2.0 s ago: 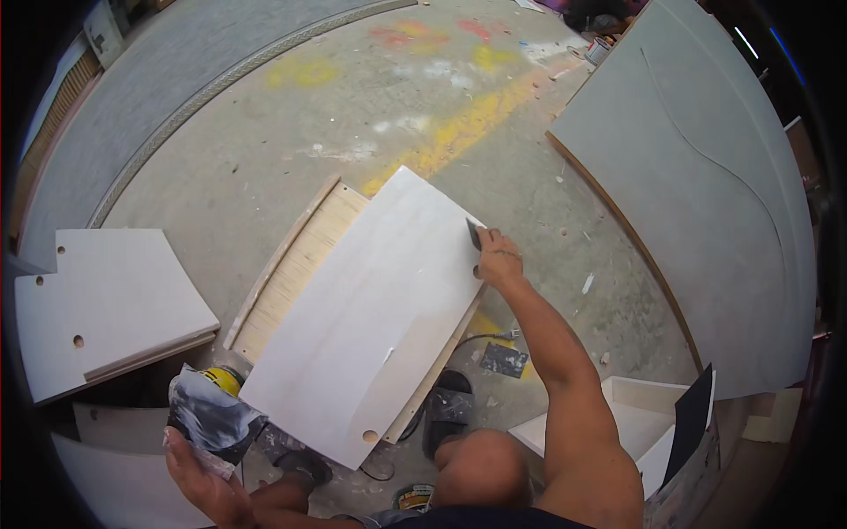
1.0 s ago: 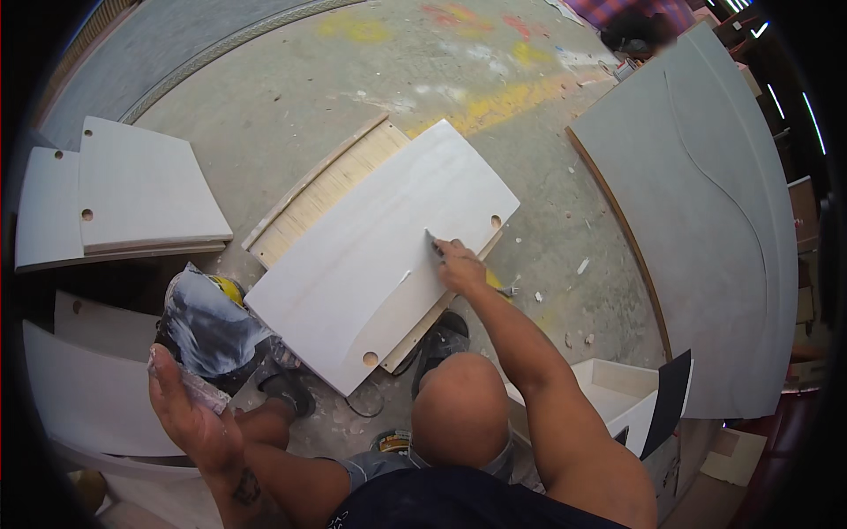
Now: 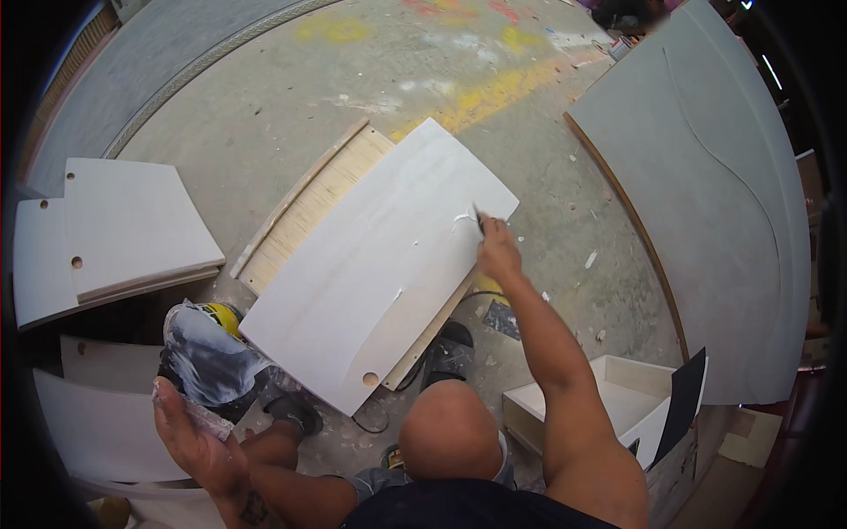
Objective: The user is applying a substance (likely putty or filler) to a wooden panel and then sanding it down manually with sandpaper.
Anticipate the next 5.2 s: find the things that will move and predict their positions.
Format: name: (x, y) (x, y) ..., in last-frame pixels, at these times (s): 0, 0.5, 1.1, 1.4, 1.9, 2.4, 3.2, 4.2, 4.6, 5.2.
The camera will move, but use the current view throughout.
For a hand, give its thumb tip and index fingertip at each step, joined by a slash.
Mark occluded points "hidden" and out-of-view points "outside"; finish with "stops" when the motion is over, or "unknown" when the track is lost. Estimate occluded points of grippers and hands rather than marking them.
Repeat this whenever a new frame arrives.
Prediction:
wide putty scraper with handle: (209, 364) (191, 383) (157, 416) (151, 438) (145, 438) (204, 414) (195, 432) (179, 426) (299, 410) (212, 395)
black flat scraper blade: (478, 220) (466, 224) (389, 319) (356, 363) (327, 409) (223, 491) (256, 519) (324, 405) (372, 355) (496, 176)
left hand: (157, 395)/(173, 363) (143, 421)/(149, 393) (136, 464)/(123, 428) (133, 476)/(119, 442) (120, 457)/(129, 429) (164, 408)/(184, 392) (155, 419)/(162, 400) (166, 452)/(177, 403) (280, 426)/(291, 398) (168, 418)/(198, 396)
right hand: (486, 242)/(485, 214) (478, 239)/(463, 217) (404, 344)/(392, 312) (370, 389)/(359, 355) (347, 425)/(329, 401) (286, 495)/(224, 525) (295, 500)/outside (353, 428)/(326, 387) (396, 377)/(376, 320) (504, 188)/(498, 170)

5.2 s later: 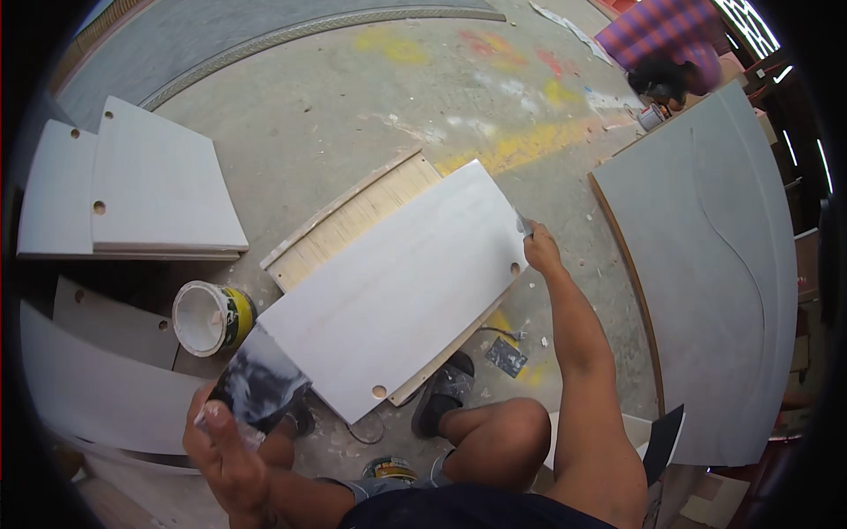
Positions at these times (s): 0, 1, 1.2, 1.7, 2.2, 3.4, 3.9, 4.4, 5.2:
wide putty scraper with handle: (258, 386) (220, 374) (200, 375) (166, 422) (182, 415) (312, 432) (239, 329) (231, 348) (249, 364)
black flat scraper blade: (524, 225) (498, 215) (463, 243) (333, 371) (364, 345) (377, 407) (314, 309) (405, 189) (469, 187)
left hand: (208, 404)/(234, 384) (169, 399)/(192, 380) (147, 399)/(179, 385) (128, 434)/(156, 416) (135, 407)/(172, 400) (288, 452)/(301, 401) (219, 340)/(206, 313) (186, 346)/(193, 342) (197, 377)/(222, 394)
right hand: (529, 237)/(526, 220) (503, 226)/(499, 212) (470, 255)/(466, 238) (344, 392)/(339, 367) (372, 365)/(363, 335) (376, 427)/(366, 383) (325, 365)/(302, 273) (408, 207)/(396, 190) (480, 194)/(475, 177)

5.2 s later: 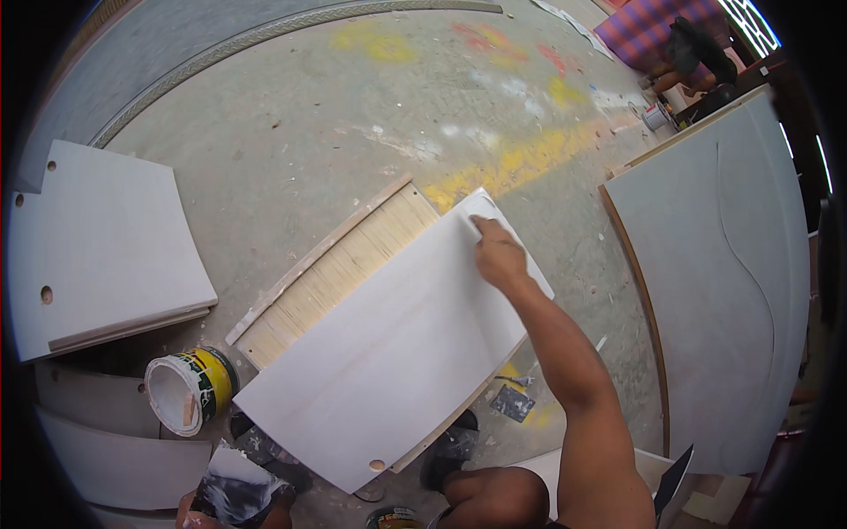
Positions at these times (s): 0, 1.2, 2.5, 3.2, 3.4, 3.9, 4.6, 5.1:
wide putty scraper with handle: (238, 489) outside outside (193, 527) outside outside (199, 513) (192, 518)
black flat scraper blade: (474, 226) (410, 272) (515, 241) (455, 253) (378, 326) (304, 463) (526, 244) (524, 245)
right hand: (489, 237)/(482, 213) (423, 287)/(410, 265) (518, 255)/(515, 236) (463, 266)/(456, 245) (391, 344)/(382, 321) (324, 467)/(310, 450) (535, 255)/(529, 237) (530, 256)/(528, 236)

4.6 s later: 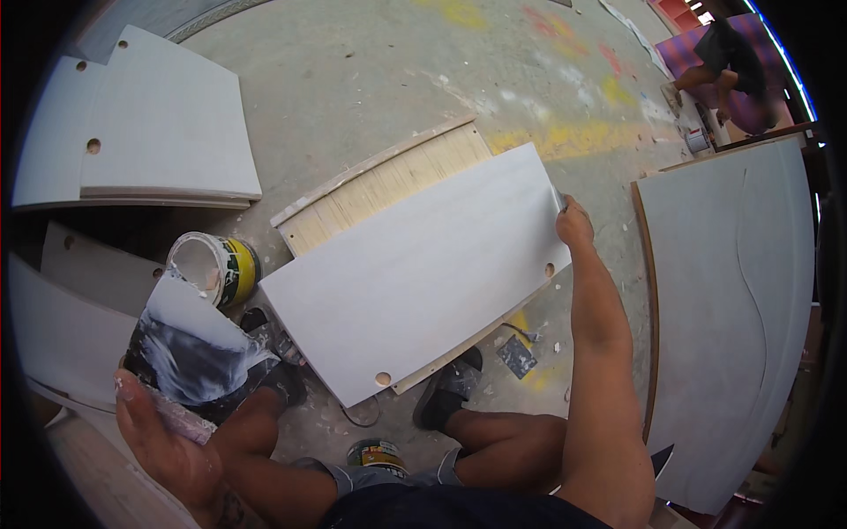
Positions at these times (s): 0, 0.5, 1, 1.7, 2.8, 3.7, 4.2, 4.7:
wide putty scraper with handle: (192, 360) (180, 366) (172, 362) (135, 433) (220, 321) (185, 350) (158, 422) (207, 410)
black flat scraper blade: (559, 201) (557, 202) (542, 200) (313, 376) (570, 230) (504, 250) (343, 359) (379, 394)
left hand: (137, 384)/(133, 349) (131, 397)/(127, 359) (101, 405)/(127, 373) (95, 419)/(141, 435) (140, 335)/(179, 320) (115, 374)/(150, 355) (109, 430)/(139, 393) (151, 390)/(197, 396)
right hand: (565, 212)/(562, 197) (561, 213)/(562, 196) (545, 212)/(543, 195) (333, 395)/(323, 378) (574, 239)/(573, 225) (511, 264)/(510, 245) (356, 377)/(351, 350) (387, 425)/(374, 391)

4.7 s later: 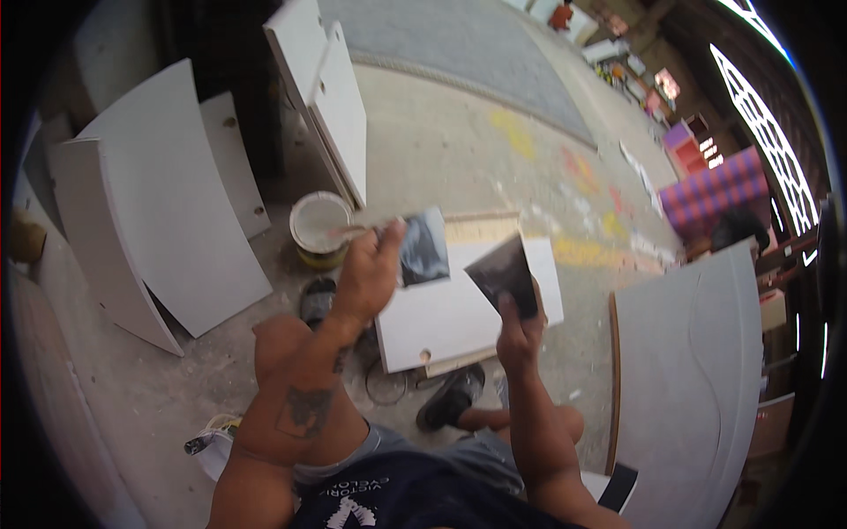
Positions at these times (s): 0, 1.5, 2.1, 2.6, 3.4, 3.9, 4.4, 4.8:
wide putty scraper with handle: (421, 249) (450, 299) (468, 260) (458, 251) (412, 233) (403, 239) (434, 238) (447, 238)
black flat scraper blade: (504, 275) (512, 313) (506, 326) (452, 316) (429, 327) (491, 328) (498, 335) (420, 363)
left hand: (392, 220)/(402, 247) (454, 292)/(436, 298) (465, 249)/(445, 264) (452, 241)/(436, 261) (400, 214)/(400, 232) (388, 217)/(387, 250) (419, 218)/(416, 244) (432, 216)/(426, 248)
right hand: (498, 300)/(501, 275) (515, 323)/(520, 311) (507, 338)/(508, 320) (453, 332)/(455, 315) (429, 344)/(430, 327) (483, 343)/(490, 323) (490, 349)/(493, 327) (434, 381)/(430, 362)

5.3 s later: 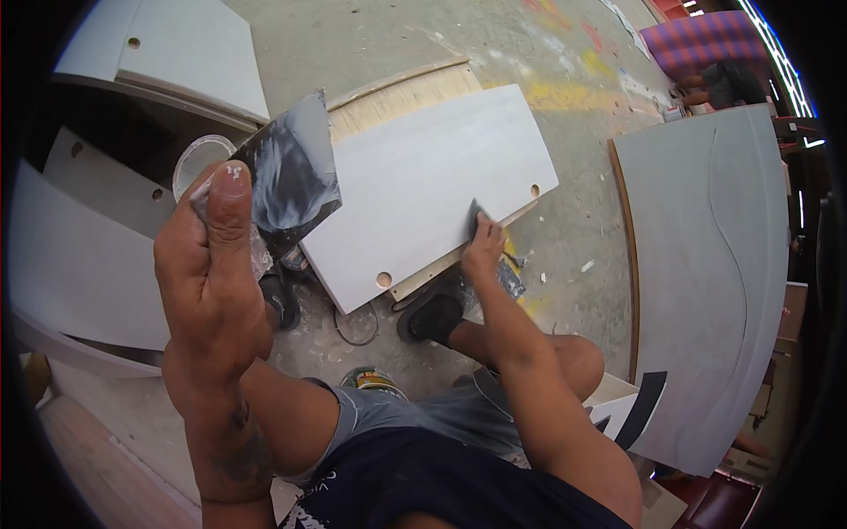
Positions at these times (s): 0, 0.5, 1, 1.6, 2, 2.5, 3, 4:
wide putty scraper with handle: (291, 179) (298, 176) (329, 160) (253, 147) (177, 150) (158, 192) (360, 258) (652, 358)
black flat scraper blade: (475, 217) (507, 203) (479, 213) (516, 196) (487, 191) (291, 317) (395, 332) (603, 405)
left hand: (228, 171)/(271, 182) (240, 166)/(273, 201) (264, 147)/(296, 179) (190, 135)/(224, 174) (108, 160)/(156, 193) (100, 197)/(157, 213) (311, 234)/(351, 242) (635, 363)/(618, 375)
right hand: (478, 242)/(481, 215) (507, 218)/(507, 199) (486, 232)/(480, 205) (513, 215)/(513, 194) (489, 208)/(490, 188) (328, 330)/(313, 307) (405, 365)/(415, 369) (608, 417)/(618, 391)

